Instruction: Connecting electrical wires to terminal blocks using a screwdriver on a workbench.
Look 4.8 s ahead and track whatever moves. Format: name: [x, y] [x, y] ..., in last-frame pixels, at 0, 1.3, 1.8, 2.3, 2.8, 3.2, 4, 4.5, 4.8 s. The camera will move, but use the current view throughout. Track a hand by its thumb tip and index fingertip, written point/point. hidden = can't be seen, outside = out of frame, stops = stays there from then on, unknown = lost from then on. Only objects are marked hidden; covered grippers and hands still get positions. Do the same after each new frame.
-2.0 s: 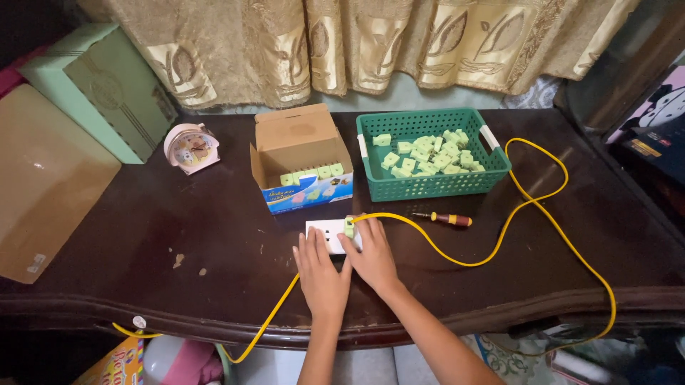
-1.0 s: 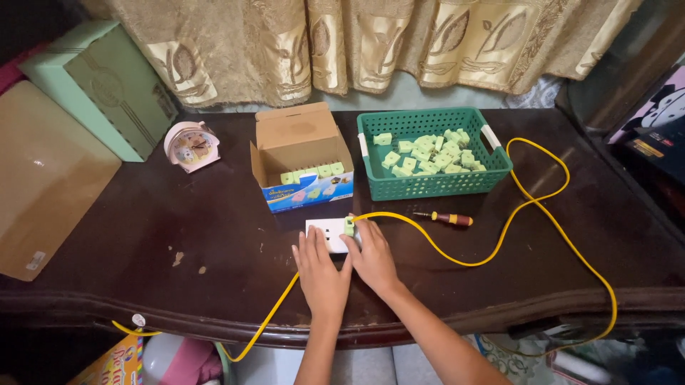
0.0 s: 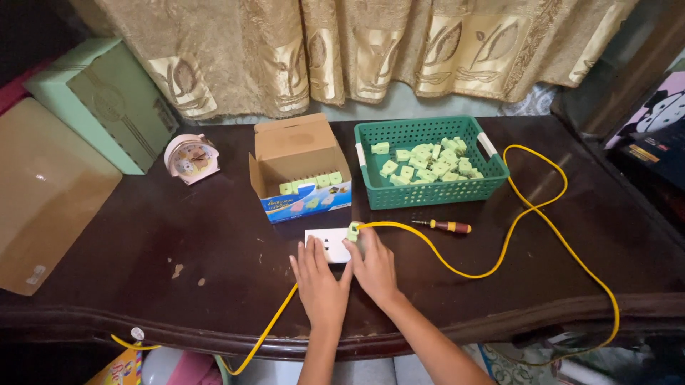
light green plug: [353, 232] [412, 262] [409, 264] [408, 263] [409, 264] stops
yellow cable: [533, 207] [564, 231] stops
red and yellow screwdriver: hidden [444, 219] [429, 232] [421, 236] [418, 238] [416, 244] [414, 241] [410, 241] [404, 241]
left hand: [350, 260]/[317, 238] [407, 268]/[408, 254] [407, 271]/[403, 254] [407, 271]/[403, 255] [406, 271]/[404, 253] [406, 272]/[405, 253] [409, 272]/[405, 260] stops
right hand: [347, 242]/[357, 234] [445, 222]/[448, 220] [429, 228]/[431, 219] [419, 234]/[421, 222] [419, 236]/[416, 221] [412, 236]/[420, 235] [417, 229]/[408, 223] [414, 231]/[403, 226] [406, 228]/[389, 220]

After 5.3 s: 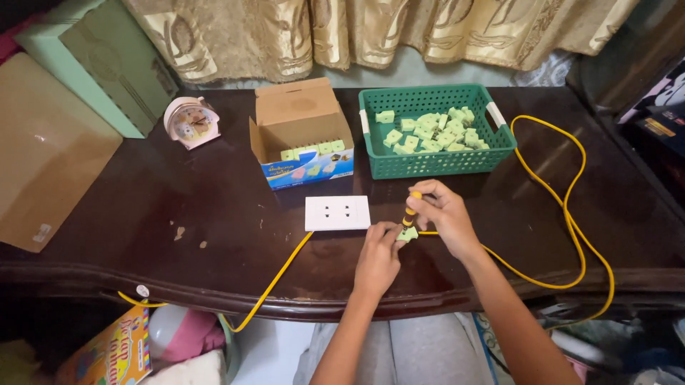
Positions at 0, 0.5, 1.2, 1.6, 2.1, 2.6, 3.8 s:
right hand: [413, 200]/[413, 196] [413, 198]/[404, 191] [399, 204]/[403, 196] [407, 200]/[398, 193] [406, 205]/[408, 196] stops

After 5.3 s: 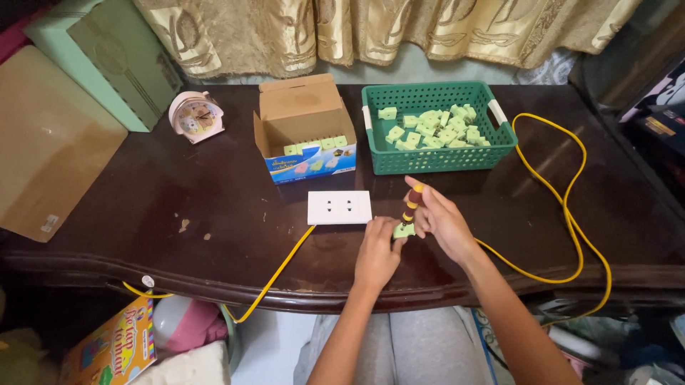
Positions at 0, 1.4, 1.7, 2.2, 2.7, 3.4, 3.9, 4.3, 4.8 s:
light green plug: [404, 231] [404, 229] [404, 230] [403, 232] [404, 238] [404, 246] stops
red and yellow screwdriver: [411, 204] [424, 198] [423, 198] [427, 202] [448, 192] [439, 196] [449, 195] [453, 208] [446, 210]
left hand: [406, 241]/[400, 227] [405, 240]/[399, 226] [403, 241]/[399, 227] [400, 244]/[397, 222] [401, 251]/[390, 217] [422, 253]/[400, 222] [427, 238]/[397, 214] [402, 261]/[395, 239] [401, 254]/[397, 240]
right hand: [425, 187]/[406, 181] [414, 197]/[416, 188] [421, 192]/[406, 187] [414, 195]/[411, 189] [441, 181]/[435, 179] [436, 188]/[434, 187] [450, 191]/[449, 190] [452, 219]/[456, 210] [430, 236]/[434, 229]

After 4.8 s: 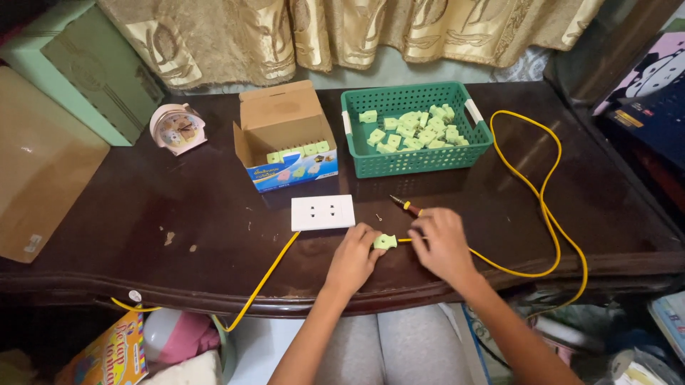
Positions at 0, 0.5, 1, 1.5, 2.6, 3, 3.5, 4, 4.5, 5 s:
red and yellow screwdriver: [414, 210] [418, 208] [418, 208] [418, 208] [418, 208] [418, 208] [415, 208] [399, 227] stops
metal plug prong: hidden hidden hidden hidden [380, 227] [359, 231] [357, 232] [368, 216] [372, 216] [374, 217]
left hand: [384, 253]/[380, 239] [381, 239]/[379, 234] [389, 260]/[383, 222] [394, 251]/[382, 210] [375, 229]/[376, 226] [352, 232]/[354, 233] [349, 239]/[349, 238] [365, 224]/[363, 220] [371, 224]/[369, 214] [372, 226]/[370, 216]
right hand: [412, 234]/[415, 226] [399, 240]/[403, 241] [400, 239]/[401, 239] [406, 228]/[405, 228] [400, 226]/[397, 226] [437, 198]/[436, 195] [412, 212]/[417, 205] [393, 234]/[401, 222] stops

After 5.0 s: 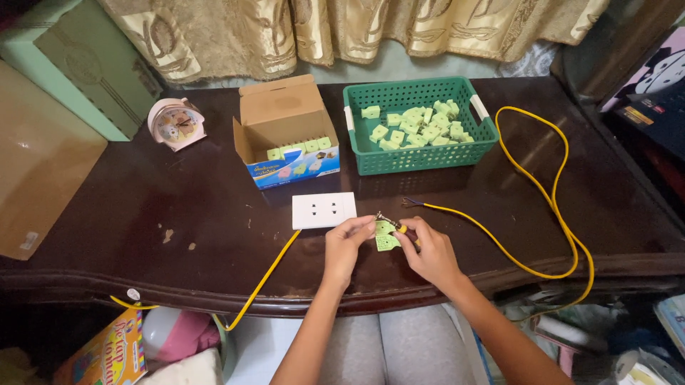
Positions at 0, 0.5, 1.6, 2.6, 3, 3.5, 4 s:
red and yellow screwdriver: [404, 229] [399, 225] [376, 232] [384, 235] [382, 234] [379, 231] [386, 238]

